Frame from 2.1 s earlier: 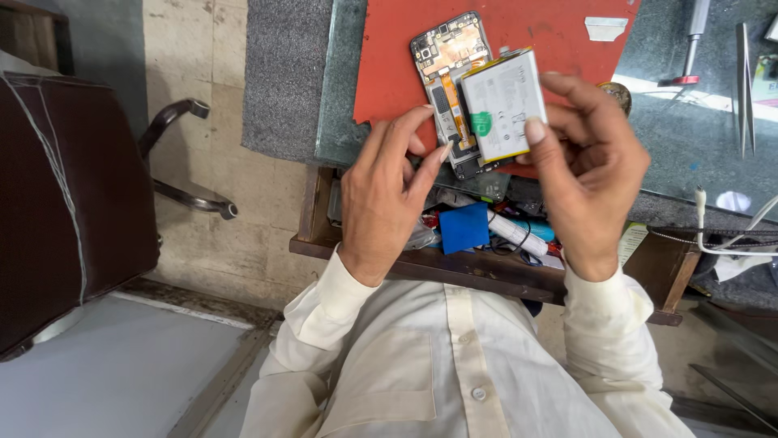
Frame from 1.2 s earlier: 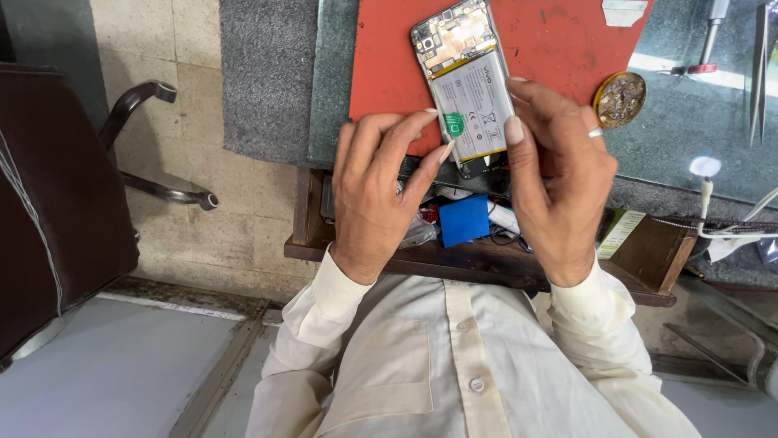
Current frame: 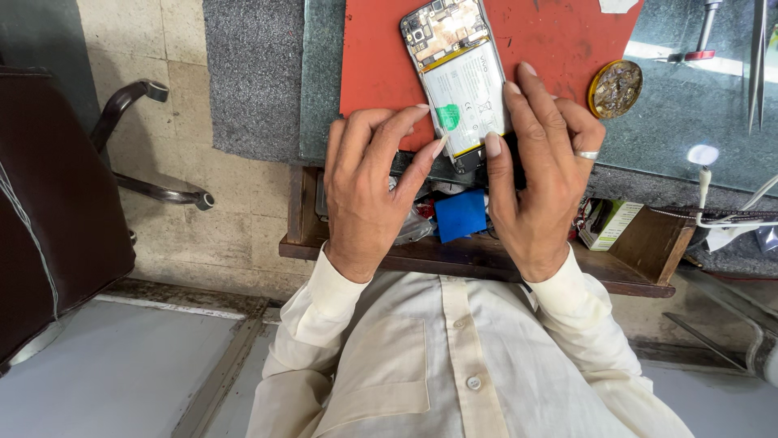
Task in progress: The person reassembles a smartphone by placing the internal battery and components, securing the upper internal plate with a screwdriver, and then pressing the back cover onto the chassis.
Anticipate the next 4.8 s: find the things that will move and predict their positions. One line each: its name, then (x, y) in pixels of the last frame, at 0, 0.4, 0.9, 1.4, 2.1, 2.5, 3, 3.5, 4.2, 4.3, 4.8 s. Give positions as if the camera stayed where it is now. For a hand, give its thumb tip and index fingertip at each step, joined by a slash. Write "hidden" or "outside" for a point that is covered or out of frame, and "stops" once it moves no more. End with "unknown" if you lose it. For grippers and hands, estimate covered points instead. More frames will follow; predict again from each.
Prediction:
open smartphone chassis: (459, 83) (466, 83) (479, 89) (478, 96) (481, 96) (477, 97) (466, 90) (462, 89) (457, 86) (456, 88) (457, 114)
silver phone battery with green sticker: (466, 101) (474, 102) (474, 102) (474, 111) (473, 109) (469, 110) (469, 108) (463, 107) (462, 107) (461, 109) (466, 125)
left hand: (436, 147)/(420, 108) (439, 124)/(420, 84) (447, 61)/(466, 37) (451, 71)/(470, 46) (447, 63)/(470, 46) (447, 66)/(462, 46) (484, 165)/(500, 89) (478, 181)/(483, 116) (425, 199)/(414, 144) (418, 200)/(413, 151) (462, 149)/(448, 104)
right hand: (493, 134)/(510, 85) (518, 123)/(537, 91) (553, 126)/(564, 107) (555, 136)/(575, 102) (528, 113)/(536, 87) (546, 115)/(525, 90) (545, 109)/(524, 88) (532, 108)/(527, 87) (449, 181)/(502, 93) (449, 186)/(502, 98) (460, 195)/(533, 114)

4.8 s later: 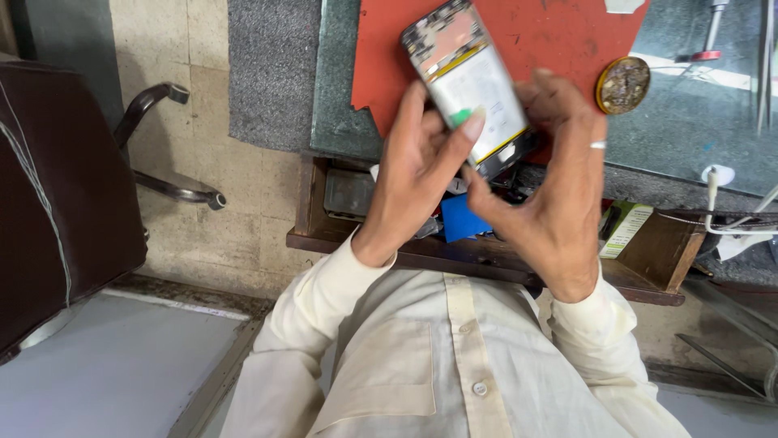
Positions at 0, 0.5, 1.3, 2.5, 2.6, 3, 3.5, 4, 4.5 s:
open smartphone chassis: (469, 88) (549, 78) (557, 77) (570, 76) (571, 73) (564, 85) (570, 86) (587, 101) (593, 117)
silver phone battery with green sticker: (479, 105) (549, 78) (541, 89) (542, 100) (543, 98) (545, 109) (550, 113) (562, 129) (559, 142)
left hand: (475, 123)/(461, 82) (564, 49)/(547, 40) (573, 87)/(561, 25) (585, 86)/outside (580, 82)/outside (536, 45)/outside (546, 51)/outside (563, 72)/outside (582, 96)/(612, 12)
right hand: (472, 170)/(546, 79) (649, 45)/(623, 59) (609, 59)/(610, 56) (606, 67)/(619, 73) (609, 66)/(620, 71) (622, 69)/(637, 70) (625, 68)/(642, 67) (607, 83)/(669, 52) (588, 91)/(668, 22)

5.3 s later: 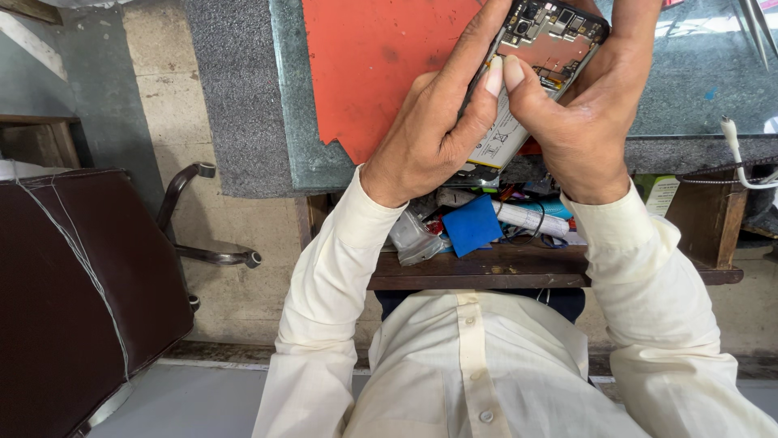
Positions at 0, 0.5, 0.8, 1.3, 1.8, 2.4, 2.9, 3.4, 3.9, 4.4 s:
open smartphone chassis: (523, 88) (476, 62) (447, 56) (406, 34) (388, 19) (413, 17) (418, 21) (418, 12) (421, 31) (468, 65)
silver phone battery with green sticker: (502, 122) (474, 77) (447, 56) (406, 42) (399, 34) (424, 42) (426, 44) (426, 34) (429, 49) (478, 81)
round yellow flux tin: hidden hidden (583, 36) (583, 36) (583, 36) (583, 36) (583, 36) (584, 33) outside outside
left hand: (492, 75)/outside (434, 40)/outside (395, 33)/outside (348, 9)/(360, 4) (360, 0)/outside (415, 12)/outside (420, 21)/outside (424, 8)/outside (422, 44)/outside (452, 110)/(374, 26)
right hand: (509, 67)/outside (583, 15)/outside outside (513, 99)/(510, 92) (505, 87)/(507, 85) outside outside (558, 65)/outside (599, 25)/outside (523, 78)/(550, 30)

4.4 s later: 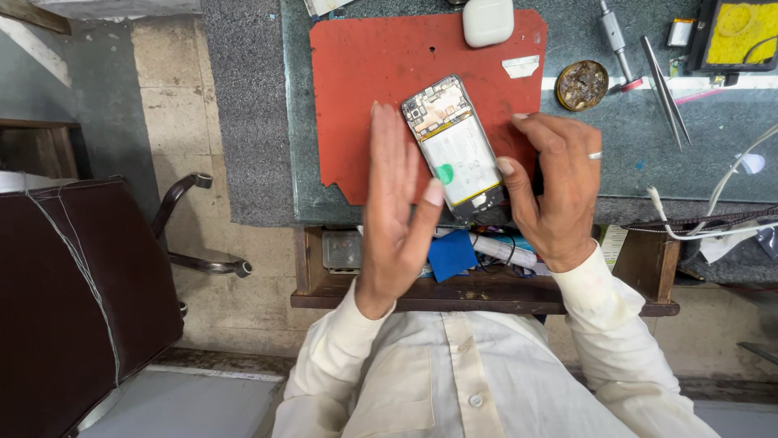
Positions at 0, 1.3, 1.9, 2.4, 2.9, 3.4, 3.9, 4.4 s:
open smartphone chassis: (453, 148) (456, 123) (469, 119) (467, 118) (463, 116) (452, 93) (451, 83) (452, 84)
silver phone battery with green sticker: (461, 162) (465, 131) (479, 128) (476, 127) (475, 128) (468, 110) (470, 101) (471, 102)
black internal cover plate: hidden hidden hidden (405, 23) (433, 97) (428, 74) stops
left hand: (439, 183)/(378, 109) (387, 87)/(384, 52) unknown
right hand: (498, 154)/(521, 120) (463, 171)/(504, 115) (494, 164)/(530, 126) (496, 157)/(532, 123) (492, 155)/(519, 124) (443, 129)/(473, 72) (444, 111)/(456, 64) (450, 98)/(448, 89)

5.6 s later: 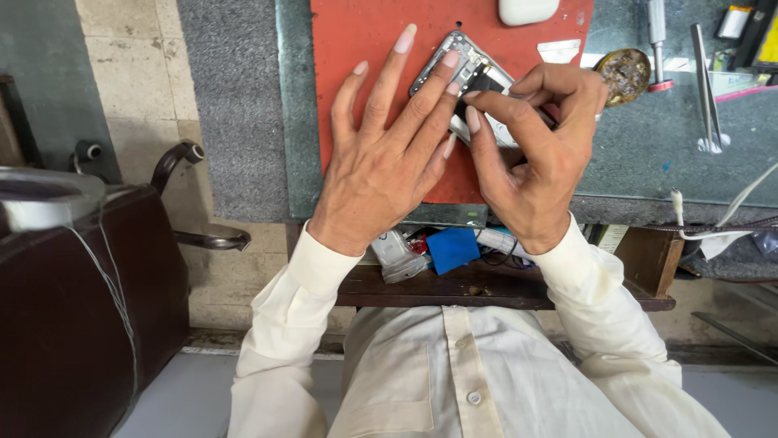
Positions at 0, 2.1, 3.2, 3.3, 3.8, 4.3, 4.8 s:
open smartphone chassis: (483, 100) (493, 114) stops
silver phone battery with green sticker: (496, 119) (507, 127) (502, 138) stops
black internal cover plate: (459, 71) (462, 76) (471, 84) stops
silver screwdriver with red cap: (656, 24) hidden (522, 99) (523, 100) (520, 99) (504, 96) (501, 102)
left hand: (445, 136)/(447, 90) (468, 155)/(462, 85) (471, 95)/(462, 70) (468, 91)/(459, 73) (457, 84)/(454, 77) (447, 88)/(454, 78) (438, 95)/(450, 84)
right hand: (474, 119)/(480, 99) outside/(682, 0) (537, 103)/(534, 98) (538, 106)/(532, 101) (533, 107)/(534, 101) (524, 105)/(521, 99) (515, 105)/(516, 92)

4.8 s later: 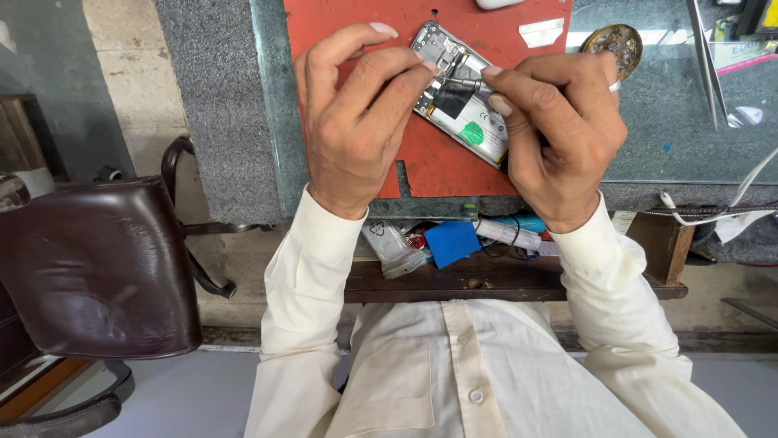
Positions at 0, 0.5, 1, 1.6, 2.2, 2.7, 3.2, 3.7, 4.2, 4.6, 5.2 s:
open smartphone chassis: (472, 97) (477, 104) (463, 101) stops
black internal cover plate: (446, 63) (447, 68) (432, 64) (422, 56) (424, 60) (423, 58) (423, 59) (425, 53) (428, 59) stops
silver screwdriver with red cap: (481, 86) (561, 72) (521, 33) (502, 32) (488, 29) (484, 29) (490, 36) (480, 37) (499, 41) (517, 45) (536, 49)
left hand: (418, 82)/(428, 70) (435, 101)/(432, 54) (441, 113)/(431, 72) (420, 107)/(428, 69) (418, 107)/(427, 76) (418, 106)/(428, 74) (419, 104)/(428, 75) (418, 103)/(428, 71) (433, 109)/(430, 70) (427, 102)/(428, 58) (425, 85)/(414, 52)
right hand: (494, 88)/(493, 75) (544, 85)/(599, 57) (516, 38)/outside (502, 41)/outside (507, 41)/(508, 7) (505, 51)/(498, 11) (518, 27)/outside (508, 33)/outside outside unknown

